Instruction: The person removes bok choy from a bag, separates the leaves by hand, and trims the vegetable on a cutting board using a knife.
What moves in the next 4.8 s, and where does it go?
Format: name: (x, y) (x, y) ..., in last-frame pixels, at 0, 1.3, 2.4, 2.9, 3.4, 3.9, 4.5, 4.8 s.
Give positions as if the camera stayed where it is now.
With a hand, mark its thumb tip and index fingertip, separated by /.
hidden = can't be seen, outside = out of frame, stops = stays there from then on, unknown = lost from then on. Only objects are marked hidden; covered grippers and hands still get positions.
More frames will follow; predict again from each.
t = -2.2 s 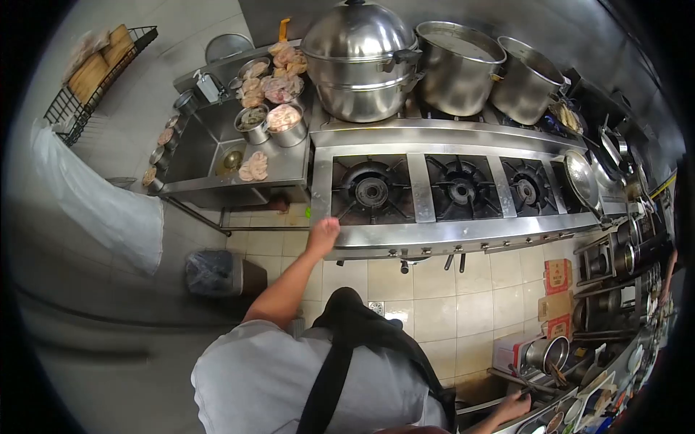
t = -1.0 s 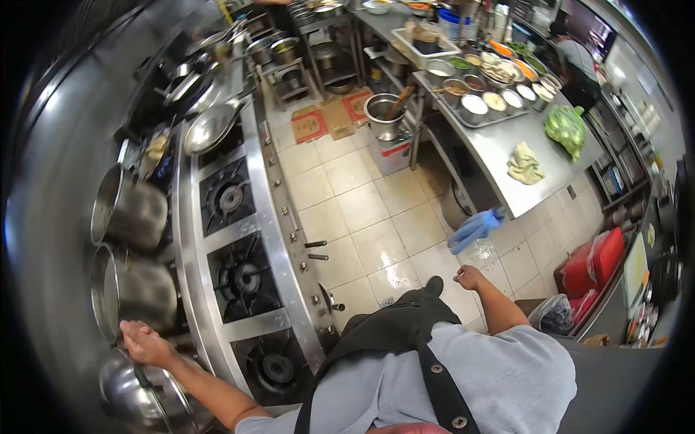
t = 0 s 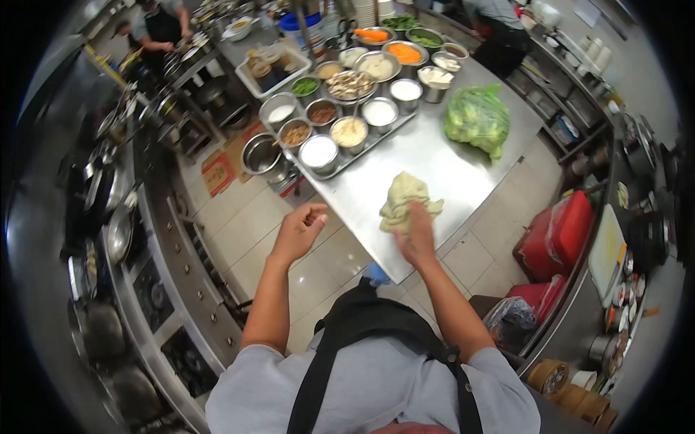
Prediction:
deep steel bowl: (400, 26) (400, 26) (401, 22) outside (559, 48) (622, 164) (632, 203) (627, 203)
bunch of bok choy: (400, 22) (400, 22) (401, 20) outside (556, 51) (618, 169) (636, 225) (624, 238)
left hand: (325, 220)/(326, 210) (464, 68)/(460, 72) (394, 28)/(393, 33) (415, 3)/(411, 7) (551, 49)/(547, 48) (620, 158)/(618, 154) (632, 194)/(630, 190) (624, 192)/(622, 191)
right hand: (399, 232)/(409, 207) (550, 259)/(551, 255) (565, 147)/(565, 144) (563, 128)/(562, 123) (554, 57)/(561, 52) (610, 162)/(614, 167) (635, 227)/(636, 228) (621, 242)/(621, 249)

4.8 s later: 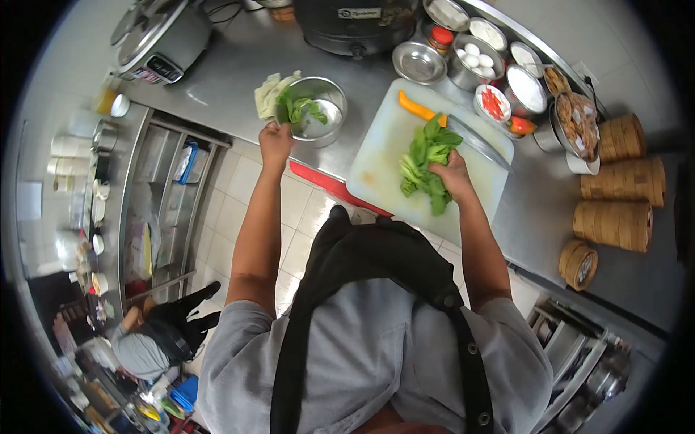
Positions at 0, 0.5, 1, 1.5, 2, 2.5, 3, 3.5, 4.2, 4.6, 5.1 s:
bunch of bok choy: (429, 163) (436, 173) (447, 181) (460, 161) (421, 158) (377, 131) (361, 146) (370, 153) (419, 166) (405, 160) (405, 151)
shallow steel dish: (418, 63) (418, 63) (418, 63) (418, 63) (418, 63) (418, 63) (427, 62) (440, 45) (399, 147) stops
left hand: (287, 123)/(288, 130) (424, 175)/(405, 158) (434, 185)/(431, 157) (450, 178)/(451, 124) (411, 143)/(419, 117) (348, 122)/(378, 99) (328, 135)/(360, 107) (334, 137)/(363, 113) (400, 157)/(389, 141) (274, 95)/(266, 88) (284, 90)/(278, 83)
right hand: (432, 163)/(434, 144) (434, 161)/(452, 139) (448, 184)/(466, 159) (456, 178)/(474, 144) (429, 155)/(427, 142) (422, 75)/(428, 80) (448, 71)/(451, 78) (456, 64)/(461, 63) (435, 161)/(452, 140) (407, 172)/(408, 149) (325, 139)/(325, 123)

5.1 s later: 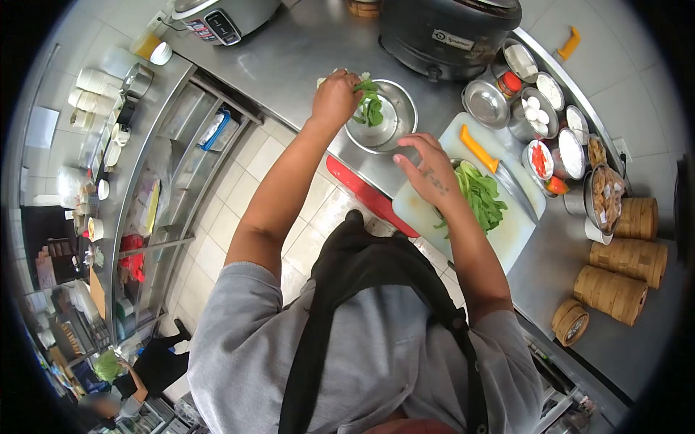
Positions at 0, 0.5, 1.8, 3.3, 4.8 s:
bunch of bok choy: (476, 196) (476, 196) (469, 204) (470, 213) (536, 272)
shallow steel dish: (454, 181) (454, 181) (454, 181) (459, 183) (434, 148)
small bok choy sprig: (367, 103) (402, 112) hidden hidden hidden
left hand: (360, 93)/(357, 84) (408, 118)/(414, 99) (438, 209)/(430, 191) (450, 195)/(441, 188) (411, 151)/(408, 152)
right hand: (400, 160)/(403, 142) (384, 114)/(390, 105) (464, 206)/(484, 174) (469, 211)/(488, 178) (531, 273)/(546, 270)

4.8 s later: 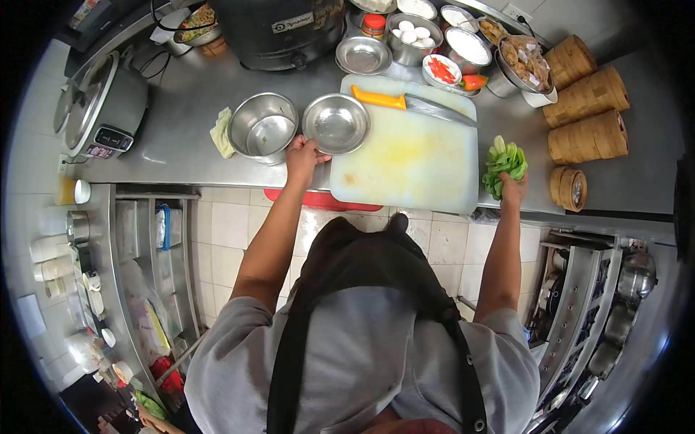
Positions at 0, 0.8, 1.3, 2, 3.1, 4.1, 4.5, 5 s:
shallow steel dish: (336, 124) (313, 101) stops
orange-handled knife: (413, 104) (413, 104) (413, 103) (443, 161) (417, 195) (411, 175) (403, 163) (404, 154)
bok choy piece: hidden (484, 150) (397, 143) (357, 161) (369, 167) (362, 167) (263, 143) (229, 169)
left hand: (317, 139)/(316, 142) (311, 132)/(306, 139) (405, 123)/(406, 121) (369, 150)/(363, 149) (386, 151)/(379, 153) (374, 147)/(373, 146) (271, 142)/(263, 136) (237, 150)/(223, 150)
right hand: (500, 171)/(512, 159) (494, 148)/(494, 142) (422, 115)/(420, 99) (434, 177)/(454, 165) (440, 235)/(442, 215) (443, 221)/(442, 197) (424, 193)/(422, 177) (417, 183)/(428, 160)

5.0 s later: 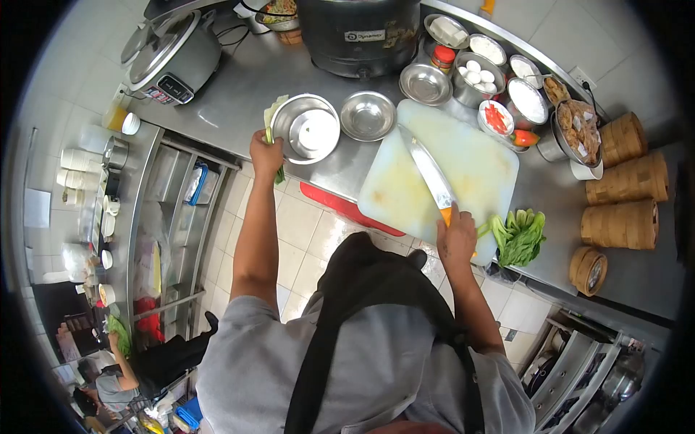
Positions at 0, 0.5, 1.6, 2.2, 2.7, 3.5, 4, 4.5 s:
deep steel bowl: (305, 129) (395, 117) (422, 75) stops
orange-handled knife: (437, 189) (445, 182) (445, 182) (456, 205) (484, 204) (446, 210) (461, 220) (456, 230)
bok choy piece: (273, 152) (342, 110) (403, 97) stops
bok choy piece: hidden hidden (512, 237) (558, 193) (415, 197) (409, 199) stops
left hand: (284, 138)/(272, 134) (356, 111)/(344, 94) (495, 196)/(501, 187) (538, 191)/(543, 167) (424, 175)/(422, 169) (415, 173)/(417, 171) (417, 190)/(407, 178) (415, 181)/(409, 177)
right hand: (440, 221)/(457, 201) (410, 138)/(410, 138) (460, 243)/(467, 231) (466, 238)/(469, 227) (485, 243)/(493, 227) (459, 250)/(465, 231) (473, 260)/(477, 244) (465, 270)/(470, 253)

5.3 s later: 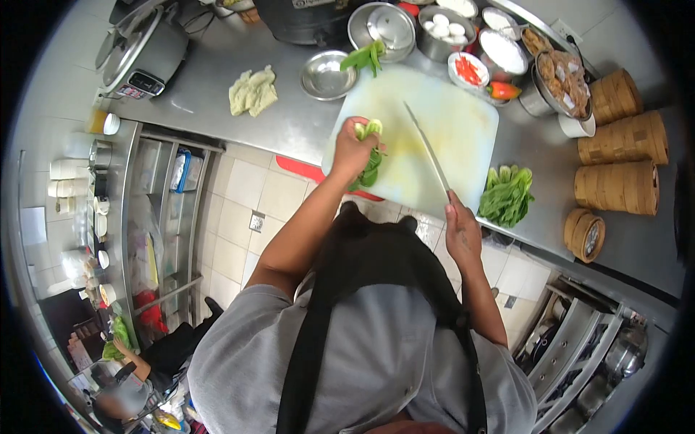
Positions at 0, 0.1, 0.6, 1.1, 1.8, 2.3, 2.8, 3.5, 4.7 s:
orange-handled knife: (433, 161) (447, 160) (511, 197) (570, 212) (470, 152) (491, 170) (579, 217) (502, 168) (573, 229)
bok choy piece: (368, 150) (355, 123) (377, 64) (377, 64) (377, 64) hidden hidden hidden hidden
bok choy piece: hidden hidden hidden (517, 160) (426, 161) (381, 49) hidden hidden hidden
bok choy piece: hidden hidden hidden hidden hidden hidden (524, 182) (451, 146) hidden
left hand: (378, 133)/(371, 123) (368, 107)/(361, 95) (460, 84)/(457, 81) (526, 165)/(517, 163) (438, 147)/(440, 152) (396, 38)/(382, 28) (530, 180)/(522, 166) (471, 123)/(471, 119) (505, 176)/(506, 165)
right hand: (450, 208)/(452, 194) (461, 206)/(462, 193) (496, 242)/(499, 230) (545, 252)/(549, 239) (480, 202)/(485, 184) (492, 225)/(495, 215) (550, 264)/(555, 255) (504, 223)/(514, 205) (546, 268)/(547, 261)

